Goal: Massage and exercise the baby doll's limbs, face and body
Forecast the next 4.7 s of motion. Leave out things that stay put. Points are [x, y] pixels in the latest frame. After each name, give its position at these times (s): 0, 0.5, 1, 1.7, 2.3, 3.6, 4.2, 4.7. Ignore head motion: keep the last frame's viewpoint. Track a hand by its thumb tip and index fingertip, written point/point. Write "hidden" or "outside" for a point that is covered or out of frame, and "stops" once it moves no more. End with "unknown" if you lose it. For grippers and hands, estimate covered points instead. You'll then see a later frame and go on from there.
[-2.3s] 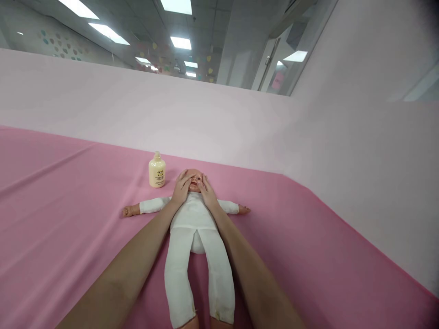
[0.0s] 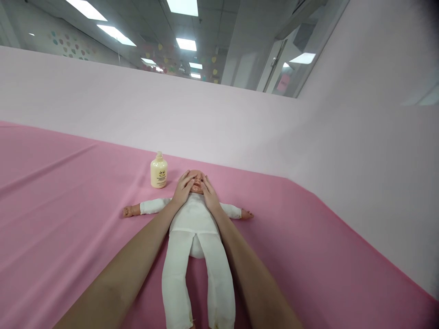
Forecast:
left hand: [193, 180]/[196, 175] [194, 180]/[194, 172] [193, 180]/[190, 170] [194, 179]/[193, 171] [194, 180]/[193, 171] [195, 180]/[189, 169] [192, 179]/[194, 172] [194, 181]/[195, 173]

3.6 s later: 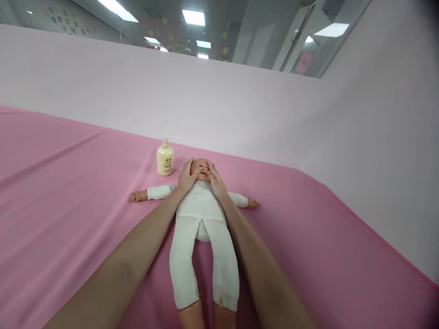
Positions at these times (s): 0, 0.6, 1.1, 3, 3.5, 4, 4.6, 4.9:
left hand: [201, 168]/[195, 157] [199, 167]/[200, 160] [200, 169]/[201, 161] [196, 166]/[193, 159] [193, 165]/[198, 159] [200, 169]/[196, 158] [193, 164]/[196, 159] [190, 164]/[194, 159]

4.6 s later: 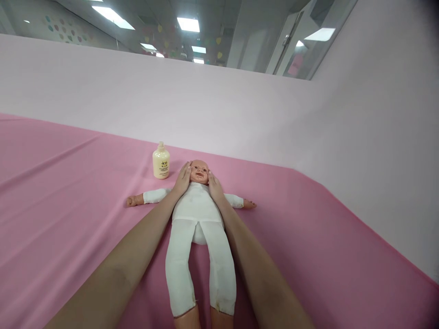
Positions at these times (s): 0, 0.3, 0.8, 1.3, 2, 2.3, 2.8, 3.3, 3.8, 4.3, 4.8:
left hand: [190, 167]/[193, 161] [186, 166]/[191, 161] [195, 169]/[191, 161] [196, 172]/[194, 162] [194, 170]/[191, 161] [193, 169]/[192, 161] [188, 166]/[192, 161] [190, 168]/[191, 162] [196, 170]/[191, 161] [187, 167]/[191, 161] [201, 176]/[191, 161]
right hand: [209, 170]/[204, 168] [209, 171]/[204, 169] [208, 170]/[203, 168] [202, 172]/[209, 165] [201, 173]/[208, 167] [203, 172]/[207, 166] [207, 171]/[206, 165] [207, 171]/[207, 166] [203, 173]/[208, 166] [209, 171]/[207, 166] [200, 176]/[208, 167]

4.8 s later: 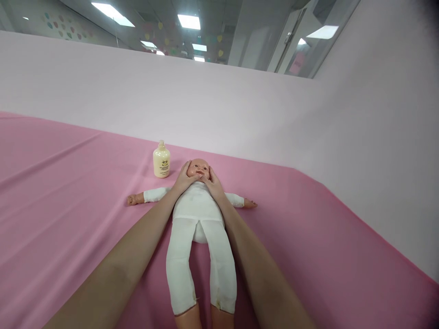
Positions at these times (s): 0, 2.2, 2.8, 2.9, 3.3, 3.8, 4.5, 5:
left hand: [201, 175]/[191, 160] [188, 170]/[191, 161] [193, 179]/[193, 159] [193, 179]/[193, 159] [196, 181]/[193, 160] [194, 178]/[194, 161] [190, 173]/[195, 161] [199, 177]/[195, 161]

